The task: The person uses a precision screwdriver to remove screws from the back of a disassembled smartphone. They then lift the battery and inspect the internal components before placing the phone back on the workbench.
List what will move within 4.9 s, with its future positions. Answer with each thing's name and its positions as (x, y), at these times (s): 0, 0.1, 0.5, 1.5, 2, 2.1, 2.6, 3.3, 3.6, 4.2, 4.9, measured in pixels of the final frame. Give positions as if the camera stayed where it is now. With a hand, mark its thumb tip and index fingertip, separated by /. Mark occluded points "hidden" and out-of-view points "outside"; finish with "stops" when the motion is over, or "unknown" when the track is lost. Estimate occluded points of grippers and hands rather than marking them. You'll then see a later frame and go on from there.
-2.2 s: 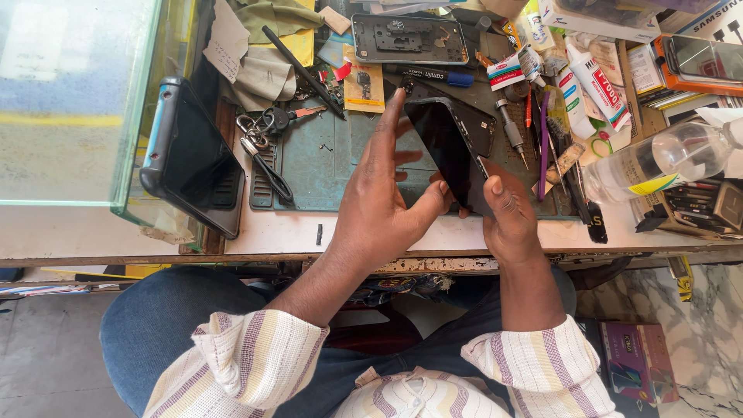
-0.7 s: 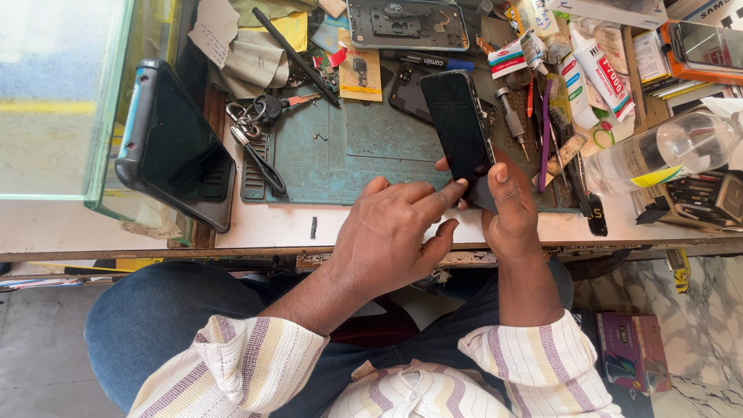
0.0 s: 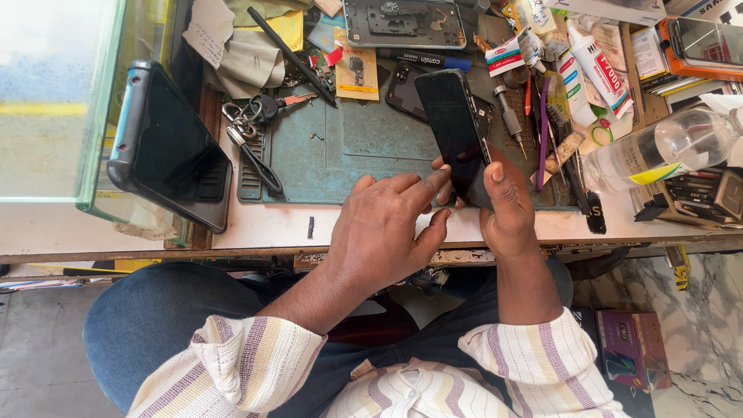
black smartphone with exposed battery: (455, 136) (455, 136) (457, 138) (455, 140) (457, 140) (456, 141) (455, 140) (457, 141) (458, 135) (446, 144) (442, 152)
left hand: (440, 217)/(444, 169) (440, 217)/(445, 168) (442, 217)/(445, 166) (442, 218)/(445, 167) (441, 211)/(441, 156) (441, 212)/(440, 155) (440, 211)/(440, 153) (443, 206)/(445, 160) (443, 203)/(441, 148) (441, 201)/(434, 149) (408, 163)/(399, 106)
right hand: (503, 168)/(453, 154) (504, 170)/(453, 153) (505, 172)/(457, 153) (504, 177)/(455, 160) (502, 175)/(466, 146) (501, 178)/(464, 147) (499, 175)/(463, 146) (498, 182)/(463, 146) (486, 185)/(468, 135) (464, 193)/(464, 134) (449, 199)/(461, 135)

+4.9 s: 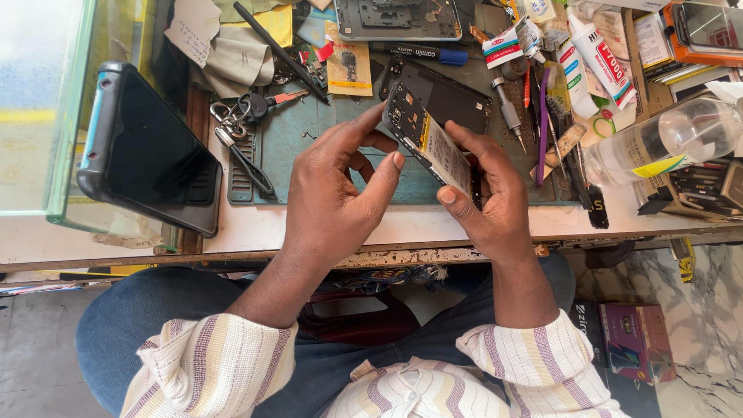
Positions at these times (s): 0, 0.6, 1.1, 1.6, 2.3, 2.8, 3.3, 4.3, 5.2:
black smartphone with exposed battery: (432, 146) (420, 145) (407, 154) (395, 156) (379, 162) stops
left hand: (396, 159)/(385, 100) (401, 161)/(369, 88) (391, 185)/(355, 77) (377, 187)/(342, 84) (366, 193)/(325, 118) (364, 193)/(323, 125) (361, 193)/(314, 116) (354, 198)/(309, 119) (357, 199)/(320, 124)
right hand: (440, 194)/(452, 128) (421, 194)/(438, 129) (403, 199)/(428, 129) (397, 196)/(415, 126) (387, 201)/(391, 134) (392, 197)/(392, 136) (388, 192)/(383, 143) (371, 194)/(382, 140) (376, 181)/(390, 124)

